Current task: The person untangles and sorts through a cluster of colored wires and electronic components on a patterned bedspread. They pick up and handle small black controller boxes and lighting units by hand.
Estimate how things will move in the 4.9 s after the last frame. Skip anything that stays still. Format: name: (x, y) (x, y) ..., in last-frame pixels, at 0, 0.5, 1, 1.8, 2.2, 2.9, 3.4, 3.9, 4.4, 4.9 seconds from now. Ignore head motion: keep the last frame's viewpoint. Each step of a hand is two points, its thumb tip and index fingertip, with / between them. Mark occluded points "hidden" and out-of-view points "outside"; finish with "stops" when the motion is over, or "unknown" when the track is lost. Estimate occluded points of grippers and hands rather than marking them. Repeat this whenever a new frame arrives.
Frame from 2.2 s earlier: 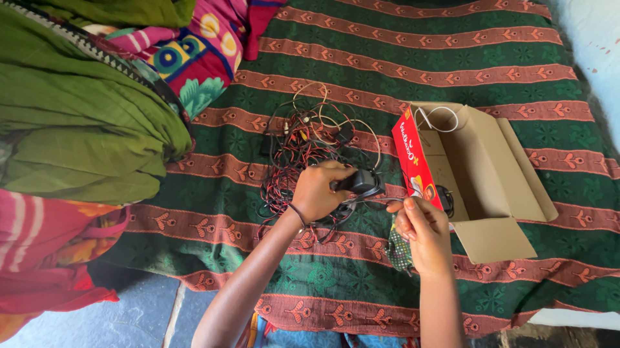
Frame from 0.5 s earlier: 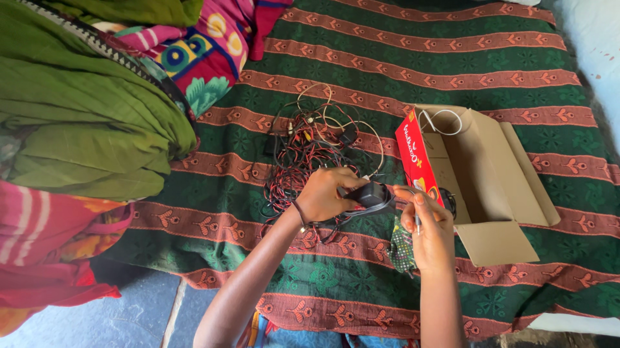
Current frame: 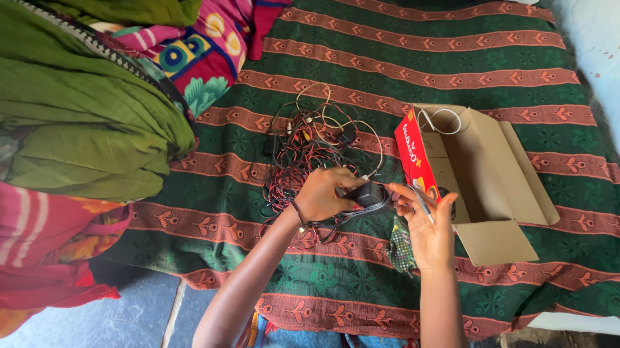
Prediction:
large black power adapter with cord: (369, 196) (370, 198) (370, 200) (370, 203) (373, 207) (374, 208) (373, 207) (374, 202) (375, 196) (375, 190)
left hand: (355, 209)/(367, 182) (356, 211)/(366, 186) (355, 213)/(368, 187) (355, 215)/(369, 190) (352, 217)/(372, 192) (353, 217)/(371, 193) (355, 211)/(367, 188) (360, 204)/(365, 184) (362, 196)/(365, 183) (361, 194)/(355, 181)
right hand: (456, 196)/(405, 188) (434, 197)/(402, 185) (405, 201)/(395, 184) (401, 200)/(392, 187) (399, 203)/(392, 189) (396, 219)/(388, 189) (397, 207)/(387, 196) (403, 201)/(384, 198) (384, 207)/(380, 193) (378, 206)/(393, 190)

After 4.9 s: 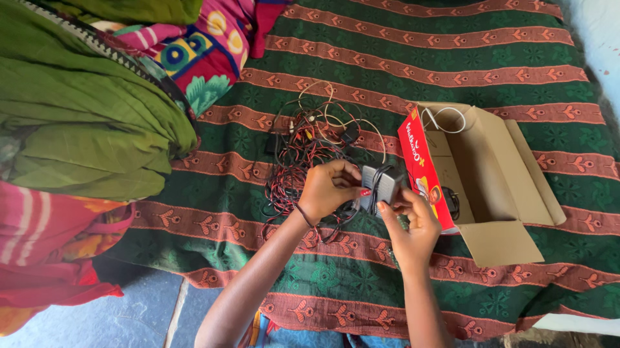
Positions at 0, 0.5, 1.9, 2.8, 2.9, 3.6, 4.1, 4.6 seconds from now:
left hand: (364, 193)/(358, 180) (363, 175)/(370, 183) (358, 179)/(367, 171) (358, 183)/(368, 171) (358, 184)/(368, 169) (351, 197)/(367, 169) (348, 198)/(367, 171) (349, 193)/(363, 155)
right hand: (381, 205)/(397, 189) (381, 200)/(399, 184) (396, 200)/(417, 169) (392, 199)/(408, 173) (393, 199)/(409, 173) (388, 204)/(409, 175) (385, 206)/(410, 177) (380, 203)/(418, 174)

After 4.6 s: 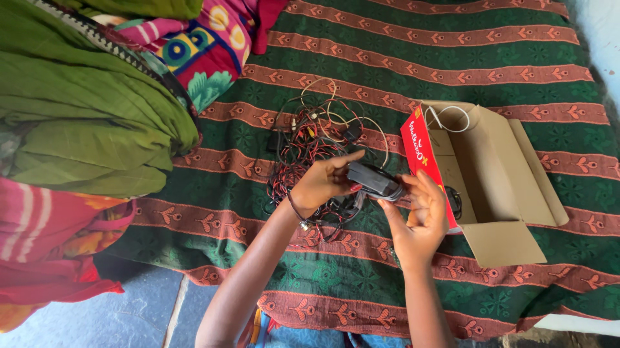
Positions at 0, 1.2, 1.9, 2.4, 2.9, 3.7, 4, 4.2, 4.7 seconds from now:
large black power adapter with cord: (375, 182) (364, 181) (367, 187) (361, 187) (376, 191) (479, 189) (469, 198) (465, 203) (464, 203)
left hand: (350, 192)/(364, 154) (355, 186)/(355, 149) (349, 202)/(368, 169) (346, 201)/(362, 170) (354, 202)/(368, 163) (353, 177)/(363, 163) (348, 171)/(358, 157) (341, 157)/(352, 151) (323, 143)/(345, 146)
right hand: (381, 202)/(420, 173) (359, 215)/(406, 188) (366, 207)/(375, 189) (361, 207)/(375, 182) (374, 201)/(386, 184) (468, 196)/(489, 186) (463, 204)/(481, 191) (471, 208)/(477, 193) (464, 208)/(478, 189)

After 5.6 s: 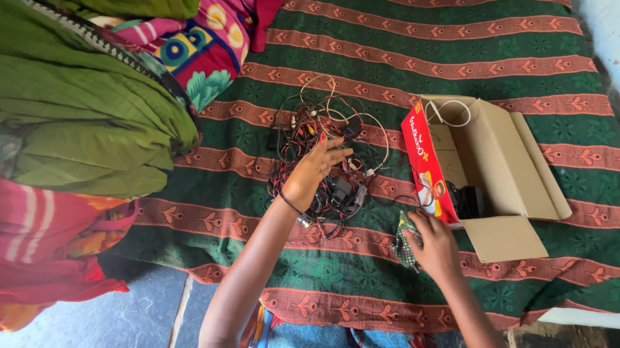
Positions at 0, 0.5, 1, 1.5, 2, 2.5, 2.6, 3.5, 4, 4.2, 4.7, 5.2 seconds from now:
green patterned cloth rag: (407, 242) (404, 239) (408, 231) (388, 230) (369, 202) (347, 193) (346, 192) (357, 173) (349, 178) (332, 185) (339, 187) (347, 193)
small black plug charger: (341, 190) (341, 190) (341, 190) (341, 190) (341, 190) (346, 179) (348, 177) (358, 156) (364, 160) (361, 171) (364, 173) (364, 177)
left hand: (323, 142)/(342, 140) (324, 142)/(342, 141) (324, 143)/(342, 141) (318, 142)/(336, 142) (318, 144)/(335, 143) (318, 143)/(337, 141) (320, 145)/(337, 141) (323, 148)/(338, 144) (326, 147)/(347, 150) (338, 152)/(359, 167) (354, 171)/(366, 175) (359, 176)/(368, 173)
right hand: (406, 230)/(413, 213) (401, 238)/(402, 226) (405, 225)/(410, 218) (382, 219)/(395, 216) (356, 196)/(368, 178) (337, 191)/(344, 175) (338, 192)/(345, 178) (364, 166)/(375, 152) (376, 167)/(389, 149) (370, 180)/(382, 160) (371, 184)/(382, 164) (373, 188)/(384, 169)

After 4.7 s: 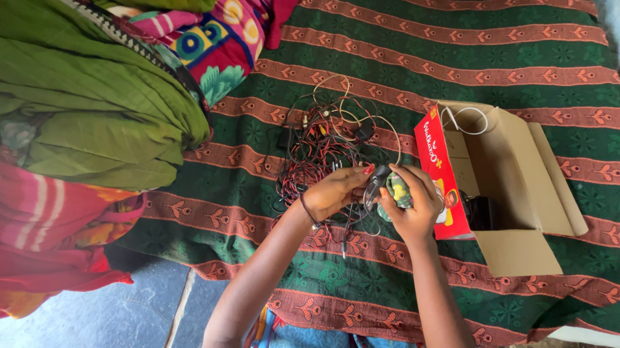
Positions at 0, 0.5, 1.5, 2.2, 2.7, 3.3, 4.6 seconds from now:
green patterned cloth rag: (396, 194) (397, 201) (415, 212) (400, 208) (396, 211) (384, 206) (390, 206)
small black plug charger: (379, 176) (378, 180) (370, 183) (368, 186) stops
left hand: (365, 172)/(377, 178) (370, 178)/(379, 176) (365, 198)/(361, 176) (368, 197)/(363, 180) (367, 200)/(362, 181) (370, 202)/(368, 189) (371, 200)/(365, 186)
right hand: (383, 187)/(395, 167) (384, 191)/(397, 172) (420, 191)/(421, 179) (390, 200)/(391, 190) (387, 204)/(388, 194) (376, 200)/(377, 190) (381, 204)/(385, 193)

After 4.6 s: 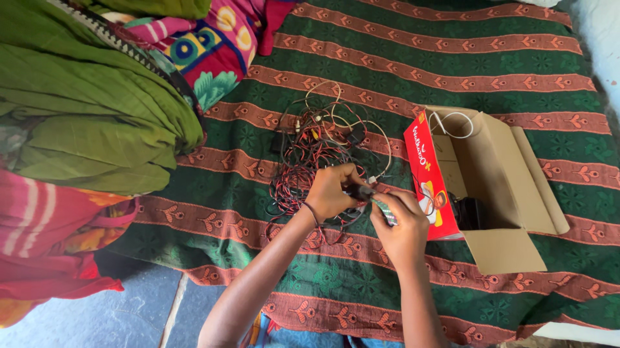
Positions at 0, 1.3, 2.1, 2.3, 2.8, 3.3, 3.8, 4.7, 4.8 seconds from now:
green patterned cloth rag: (384, 208) (382, 206) (379, 205) (387, 206) (381, 204) (403, 213) (395, 215) (390, 229) (387, 231)
small black plug charger: (358, 191) (357, 192) (355, 193) (359, 191) (356, 194) (368, 190) (366, 190) (373, 189) (372, 190)
left hand: (365, 202)/(359, 188) (363, 204)/(359, 188) (364, 204)/(360, 189) (361, 205)/(359, 187) (365, 206)/(360, 191) (363, 204)/(358, 183) (363, 205)/(359, 185) (369, 203)/(372, 184) (366, 203)/(370, 184)
right hand: (375, 205)/(379, 195) (373, 202)/(375, 192) (370, 199)/(372, 189) (378, 202)/(381, 192) (372, 200)/(374, 188) (392, 205)/(395, 197) (385, 207)/(390, 198) (400, 202)/(403, 196) (395, 203)/(399, 197)

